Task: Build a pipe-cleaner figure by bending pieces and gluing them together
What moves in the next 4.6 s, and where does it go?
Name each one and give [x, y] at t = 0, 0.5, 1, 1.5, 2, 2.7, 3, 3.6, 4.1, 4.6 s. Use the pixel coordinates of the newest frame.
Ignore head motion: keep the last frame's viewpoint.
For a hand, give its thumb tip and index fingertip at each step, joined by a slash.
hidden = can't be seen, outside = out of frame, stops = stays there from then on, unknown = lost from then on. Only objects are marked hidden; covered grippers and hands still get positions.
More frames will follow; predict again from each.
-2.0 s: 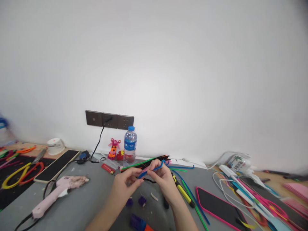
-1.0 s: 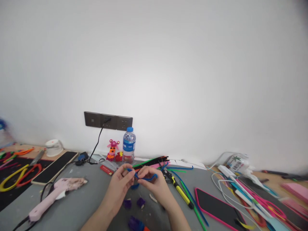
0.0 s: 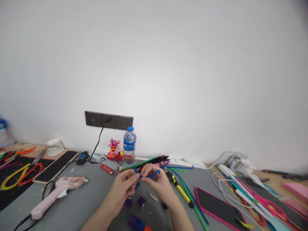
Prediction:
long blue pipe cleaner: [142, 176] [144, 180] [146, 183] [147, 180] [146, 177] [141, 175] [139, 176] [139, 176] [139, 183] [143, 170]
left hand: [141, 174]/[135, 180] [141, 173]/[137, 182] [151, 193]/[143, 200] [147, 184]/[146, 192] [144, 176]/[144, 189] [140, 172]/[135, 179] [140, 174]/[132, 181] [142, 173]/[139, 175] [147, 185]/[144, 191] [142, 176]/[142, 174]
right hand: [140, 178]/[145, 178] [139, 184]/[143, 184] [146, 186]/[148, 185] [147, 179]/[150, 176] [146, 177]/[150, 171] [142, 176]/[145, 175] [142, 177]/[143, 177] [142, 176]/[143, 177] [144, 179]/[142, 180] [150, 169]/[151, 170]

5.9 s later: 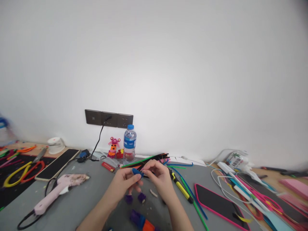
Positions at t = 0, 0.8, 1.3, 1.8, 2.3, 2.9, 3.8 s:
long blue pipe cleaner: [138, 173] [134, 173] [135, 189] [137, 173] [146, 162] [152, 158] [151, 159]
small blue leaf-shaped pipe-cleaner piece: hidden hidden hidden hidden hidden [137, 184] [139, 175]
left hand: [143, 174]/[141, 178] [139, 175]/[138, 180] [139, 197]/[136, 201] [143, 174]/[140, 179] [140, 182]/[142, 181] [130, 186]/[137, 184] [145, 177]/[136, 181]
right hand: [143, 169]/[144, 171] [142, 171]/[143, 170] [145, 191]/[147, 194] [149, 169]/[146, 167] [150, 161]/[152, 166] [156, 157]/[158, 162] [156, 157]/[157, 162]

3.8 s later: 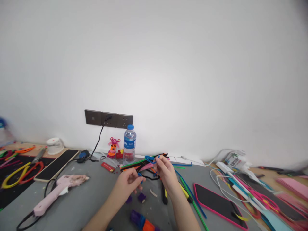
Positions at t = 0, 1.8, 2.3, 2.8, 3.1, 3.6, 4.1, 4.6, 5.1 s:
long blue pipe cleaner: [151, 159] [148, 161] [147, 156] [138, 163] [137, 165] [139, 169] [143, 178] [143, 190] [142, 184]
small blue leaf-shaped pipe-cleaner piece: [140, 175] [135, 190] stops
left hand: [145, 177]/[136, 181] [59, 158]/[69, 164] [120, 157]/[124, 158] [139, 161]/[137, 162] [141, 164]/[140, 166] [145, 169]/[144, 174] [150, 182]/[147, 187] [151, 199]/[146, 201] [149, 192]/[146, 194]
right hand: [156, 158]/[157, 162] [154, 159]/[154, 163] [153, 160]/[153, 162] [142, 167]/[142, 170] [142, 168]/[143, 171] [147, 165]/[145, 168] [145, 173]/[144, 176] [142, 192]/[139, 189] [141, 185]/[143, 181]

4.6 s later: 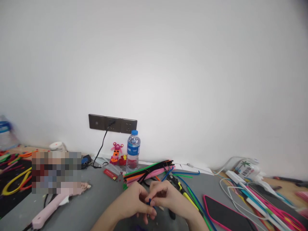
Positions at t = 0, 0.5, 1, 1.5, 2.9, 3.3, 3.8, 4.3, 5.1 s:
long blue pipe cleaner: [149, 202] [147, 195] [145, 180] [147, 177] [149, 176] [147, 174] [147, 175] [149, 181] [150, 180]
left hand: [158, 213]/[152, 215] [156, 205]/[153, 207] [153, 181]/[149, 185] [150, 175]/[154, 177] [150, 180]/[148, 178] [148, 177]/[146, 175] [149, 178]/[147, 177] [145, 176]/[147, 176] [144, 177]/[143, 183]
right hand: [148, 205]/[145, 201] [147, 196]/[149, 191] [147, 183]/[143, 180] [150, 173]/[146, 174] [154, 171]/[150, 171] [152, 172]/[151, 178] [148, 175]/[152, 179] [149, 179]/[154, 183] [151, 175]/[156, 181]

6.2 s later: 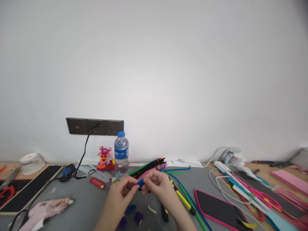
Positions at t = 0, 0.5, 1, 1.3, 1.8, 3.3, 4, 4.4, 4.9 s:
long blue pipe cleaner: [141, 184] [140, 184] [140, 185] [140, 183] [139, 181] [140, 189] [139, 192] [139, 188] [139, 186]
left hand: [137, 185]/[139, 186] [138, 188]/[139, 177] [138, 186]/[140, 184] [136, 184]/[139, 183] [135, 184]/[138, 181] [142, 189]/[137, 195] [142, 190]/[134, 196] [142, 185]/[136, 194] [142, 185]/[139, 192]
right hand: [142, 177]/[145, 182] [143, 177]/[146, 183] [143, 177]/[145, 182] [144, 177]/[145, 181] [143, 182]/[141, 178] [140, 187]/[139, 187] [139, 188]/[139, 190] [140, 183]/[139, 186] [141, 184]/[139, 186]

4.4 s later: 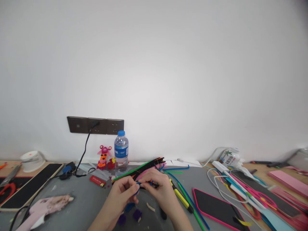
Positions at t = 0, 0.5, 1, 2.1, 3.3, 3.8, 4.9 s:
long blue pipe cleaner: [138, 185] [138, 184] [137, 182] [139, 184] [137, 182] [136, 181] [137, 179]
left hand: [141, 183]/[135, 192] [141, 183]/[138, 189] [140, 181]/[135, 190] [139, 180]/[136, 196] [138, 179]/[136, 195] [138, 179]/[135, 196] [135, 176]/[134, 178]
right hand: [139, 181]/[138, 184] [140, 182]/[138, 184] [140, 179]/[138, 183] [138, 183]/[137, 184] [139, 178]/[137, 181] [139, 175]/[137, 181] [142, 176]/[140, 176]

